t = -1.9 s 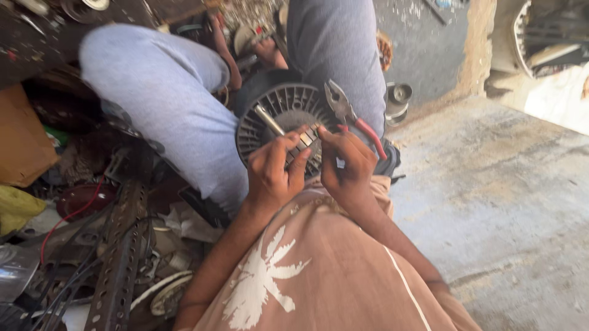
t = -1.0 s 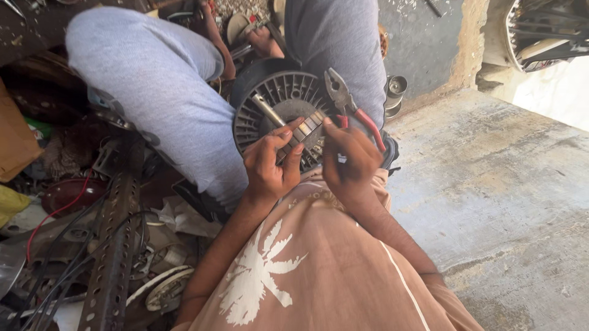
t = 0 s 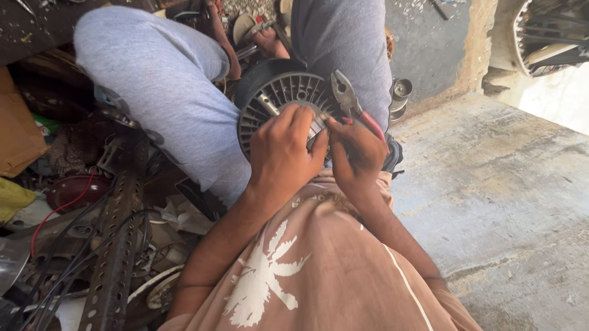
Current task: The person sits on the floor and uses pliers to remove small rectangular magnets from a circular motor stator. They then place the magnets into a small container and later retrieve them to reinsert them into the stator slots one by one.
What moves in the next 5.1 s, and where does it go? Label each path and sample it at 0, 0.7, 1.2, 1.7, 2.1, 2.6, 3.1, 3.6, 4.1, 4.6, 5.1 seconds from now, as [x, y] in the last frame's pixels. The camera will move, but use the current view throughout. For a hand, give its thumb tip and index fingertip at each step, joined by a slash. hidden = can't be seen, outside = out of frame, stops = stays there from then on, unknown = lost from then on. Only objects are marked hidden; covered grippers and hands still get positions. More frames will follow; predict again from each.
left hand: [322, 133]/[310, 117] [319, 133]/[312, 116] [319, 132]/[312, 117] [319, 132]/[310, 118] [319, 131]/[309, 123] [317, 131]/[307, 122] [319, 130]/[306, 123] [317, 132]/[305, 128] [316, 134]/[301, 126] [314, 138]/[297, 134] [313, 140]/[296, 135]

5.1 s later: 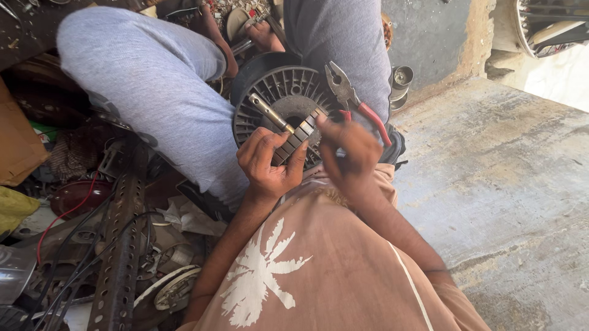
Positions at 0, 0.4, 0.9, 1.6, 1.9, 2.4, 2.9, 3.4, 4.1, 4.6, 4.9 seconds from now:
slotted motor stator with metal shaft: [296, 137] [298, 137] [296, 139] [298, 135] [297, 139] [298, 137] [291, 135] [285, 134] [312, 139] stops
small piece of sandpaper: hidden hidden hidden hidden hidden hidden hidden [344, 115] [331, 155] [333, 157] hidden
left hand: [306, 141]/[288, 137] [306, 140]/[288, 138] [305, 140]/[287, 136] [301, 147]/[281, 143] [298, 149]/[277, 149] [295, 152]/[277, 148] [290, 156]/[269, 153] [279, 156]/[262, 148] [326, 163]/[315, 139] [325, 165]/[317, 161] [313, 142]/[292, 112]
right hand: [328, 136]/[322, 117] [330, 136]/[322, 115] [325, 138]/[316, 120] [331, 131]/[325, 114] [331, 130]/[325, 114] [331, 128]/[326, 113] [329, 125]/[325, 112] [354, 123]/[347, 112] [340, 157]/[331, 150] [345, 149]/[343, 144] [329, 126]/[331, 118]

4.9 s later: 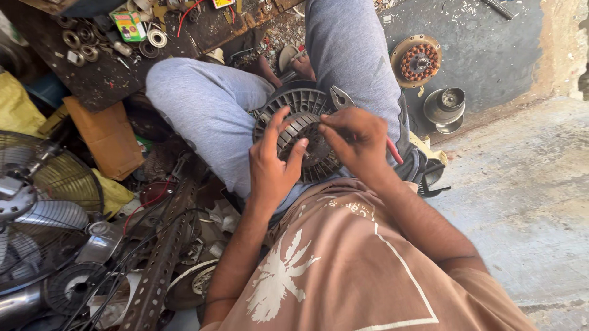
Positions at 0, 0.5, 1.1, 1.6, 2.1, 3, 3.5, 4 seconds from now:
slotted motor stator with metal shaft: [298, 135] [291, 128] [292, 128] [286, 128] [289, 132] [289, 131] [290, 134] [285, 129]
left hand: [303, 138]/[281, 110] [300, 128]/[288, 119] [296, 130]/[282, 122] [294, 132]/[280, 125] [290, 136]/[275, 130] [284, 137]/[270, 131] [279, 143]/[265, 135] [277, 147]/[264, 139]
right hand: [325, 127]/[326, 120] [314, 132]/[306, 110] [319, 122]/[312, 104] [314, 127]/[308, 109] [318, 124]/[313, 110] [317, 117]/[314, 105] [317, 115]/[313, 104] [310, 118]/[305, 105]

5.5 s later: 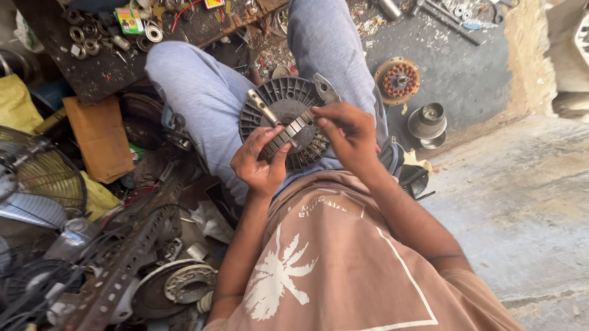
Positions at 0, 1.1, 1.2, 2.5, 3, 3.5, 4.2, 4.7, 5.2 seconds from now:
small piece of sandpaper: hidden hidden hidden hidden [334, 120] [315, 123] [317, 119] stops
left hand: [287, 139]/[272, 128] [313, 154]/[302, 140] [312, 154]/[302, 141] [304, 153]/[302, 145] [306, 162]/[292, 145] [307, 163]/[294, 146] [306, 159]/[295, 145] [308, 164]/[296, 150] [307, 166]/[295, 150]
right hand: [323, 122]/[319, 111] [330, 139]/[316, 130] [331, 139]/[317, 129] [332, 133]/[317, 123] [346, 127]/[340, 120] [329, 134]/[321, 125] [332, 138]/[316, 124] [339, 136]/[320, 123] [330, 146]/[320, 119]

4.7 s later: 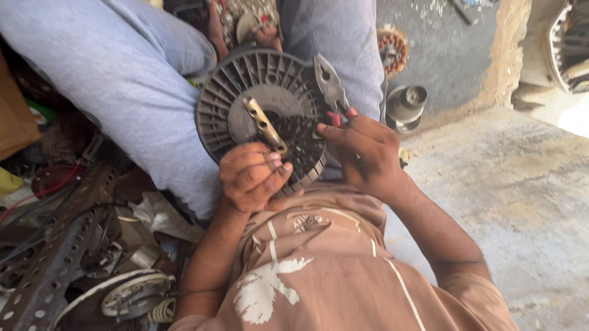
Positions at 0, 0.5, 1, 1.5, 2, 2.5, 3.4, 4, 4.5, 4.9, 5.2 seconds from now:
small piece of sandpaper: [317, 131] [316, 128] [316, 128] [319, 138] [323, 147] [326, 157] [321, 143] [318, 134] [328, 153] hidden hidden
left hand: [301, 185]/[287, 168] [299, 187]/[286, 168] [299, 190]/[285, 170] [302, 176]/[299, 156] [295, 165]/[298, 153] [308, 172]/[294, 157] [302, 177]/[288, 161] [314, 160]/[299, 147] [318, 175]/[298, 166] [318, 176]/[286, 181] [313, 172]/[286, 179]
right hand: [338, 152]/[319, 137] [328, 163]/[321, 133] [340, 146]/[320, 131] [340, 161]/[323, 149] [340, 160]/[325, 147] [337, 162]/[333, 151] [333, 144]/[334, 131] [326, 140]/[327, 131] [330, 154]/[337, 151] [322, 171]/[321, 167] [323, 172]/[312, 171]

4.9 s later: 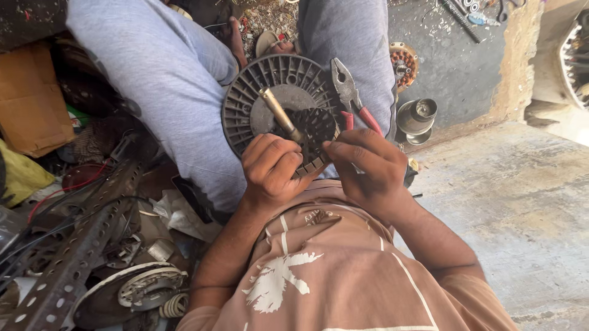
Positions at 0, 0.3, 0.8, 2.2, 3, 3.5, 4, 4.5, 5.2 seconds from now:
slotted motor stator with metal shaft: [305, 142] [303, 139] [298, 140] [290, 145] [289, 142] [290, 140] [290, 145] [292, 148] [295, 145]
left hand: [327, 157]/[297, 161] [322, 154]/[297, 160] [319, 153]/[293, 161] [312, 158]/[284, 163] [307, 157]/[284, 161] [310, 158]/[285, 164] [313, 164]/[281, 165] [310, 174]/[274, 172] [317, 156]/[306, 144]
right hand: [331, 152]/[330, 146] [332, 154]/[322, 150] [328, 152]/[316, 149] [326, 152]/[315, 150] [329, 156]/[312, 147] [332, 143]/[323, 136] [335, 142]/[327, 134] [333, 139]/[333, 131] [332, 145]/[329, 138]

